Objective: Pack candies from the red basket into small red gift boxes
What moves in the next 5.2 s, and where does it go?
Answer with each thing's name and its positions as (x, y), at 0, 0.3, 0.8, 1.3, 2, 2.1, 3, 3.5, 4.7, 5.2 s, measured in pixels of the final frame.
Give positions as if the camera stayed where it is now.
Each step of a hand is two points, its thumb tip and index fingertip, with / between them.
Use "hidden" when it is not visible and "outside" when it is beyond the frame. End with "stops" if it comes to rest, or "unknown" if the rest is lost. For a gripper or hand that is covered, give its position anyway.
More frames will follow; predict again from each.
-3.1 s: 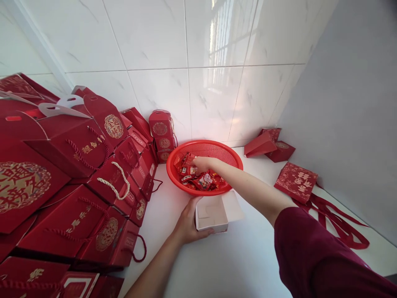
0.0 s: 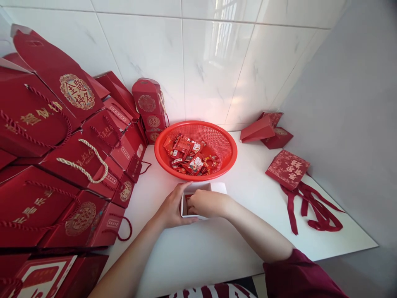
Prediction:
red candy packet with white emblem: hidden hidden hidden hidden hidden hidden (200, 168) (190, 164) (205, 163) (203, 187)
right hand: (194, 211)/(199, 217) (193, 213)/(197, 218) (199, 175)/(198, 177) (199, 163)/(188, 159) (199, 172)/(197, 165) (199, 171)/(196, 167) (202, 161)/(202, 164) (194, 162)/(189, 163) (203, 156)/(198, 156) (210, 187)/(200, 185)

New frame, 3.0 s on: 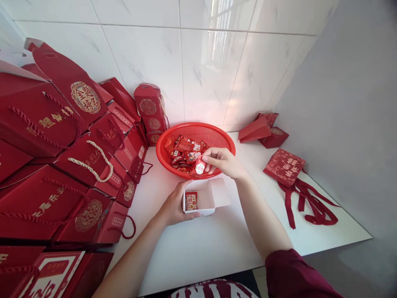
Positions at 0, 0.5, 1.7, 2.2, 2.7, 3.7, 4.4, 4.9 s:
red candy packet with white emblem: (200, 166) (191, 163) (205, 160) (204, 182) (202, 198) hidden (205, 205) (205, 205)
right hand: (202, 159)/(202, 162) (194, 161)/(190, 163) (203, 154)/(198, 154) (210, 184)/(200, 183) (207, 192)/(206, 196) unknown

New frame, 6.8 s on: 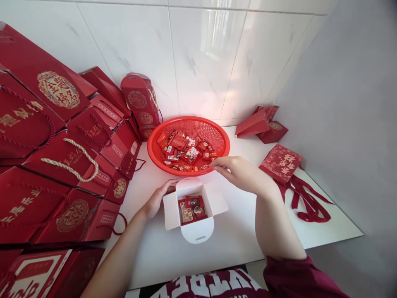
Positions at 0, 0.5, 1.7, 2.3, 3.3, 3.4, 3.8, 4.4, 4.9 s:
small red gift box with white label: (194, 209) (197, 213) (193, 215) (165, 231) (150, 165) (148, 158) (143, 145) (141, 142) (141, 140)
red plastic basket of candies: (189, 146) (189, 146) (189, 146) (189, 146) (200, 147) (200, 146) (199, 145) (197, 146) (191, 146)
left hand: (168, 188)/(181, 181) (181, 213)/(192, 194) (210, 233)/(197, 202) (175, 233)/(160, 204) (162, 159)/(159, 145) (161, 153)/(158, 141) (155, 142)/(158, 132) (152, 136)/(155, 132) (145, 135)/(148, 127)
right hand: (216, 168)/(210, 172) (221, 233)/(212, 194) (207, 216)/(202, 198) (192, 224)/(185, 216) (204, 174)/(208, 169) (204, 174)/(208, 169) (204, 174)/(207, 168) (203, 175)/(206, 169) (199, 175)/(198, 171)

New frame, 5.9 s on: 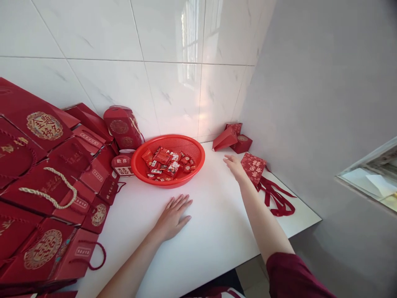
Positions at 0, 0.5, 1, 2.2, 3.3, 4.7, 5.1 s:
small dark red gift box with gold emblem: (242, 144) (242, 144) (240, 143) (240, 134) (160, 217) (165, 220) (167, 223)
right hand: (224, 158)/(225, 156) (219, 149)/(222, 147) (232, 148)/(238, 147) (233, 139)/(252, 136) (187, 201)/(180, 199) (172, 238)/(174, 234) (177, 246)/(174, 227)

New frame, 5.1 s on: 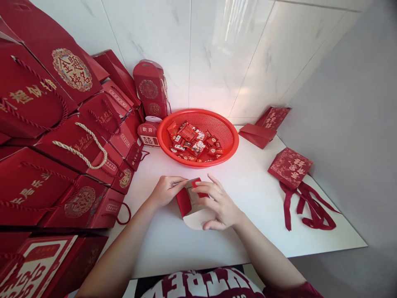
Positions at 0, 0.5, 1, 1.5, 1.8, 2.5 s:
small dark red gift box with gold emblem: (194, 204) (195, 206) (198, 202) (197, 198) (197, 214) (200, 231)
left hand: (188, 182)/(192, 186) (190, 184)/(196, 184) (192, 199)/(192, 201) (182, 187)/(174, 193) (180, 192)/(180, 196) (195, 224)/(199, 203)
right hand: (204, 231)/(198, 208) (203, 195)/(216, 202) (210, 195)/(221, 199) (205, 190)/(218, 198) (203, 204)/(200, 186) (215, 232)/(202, 195)

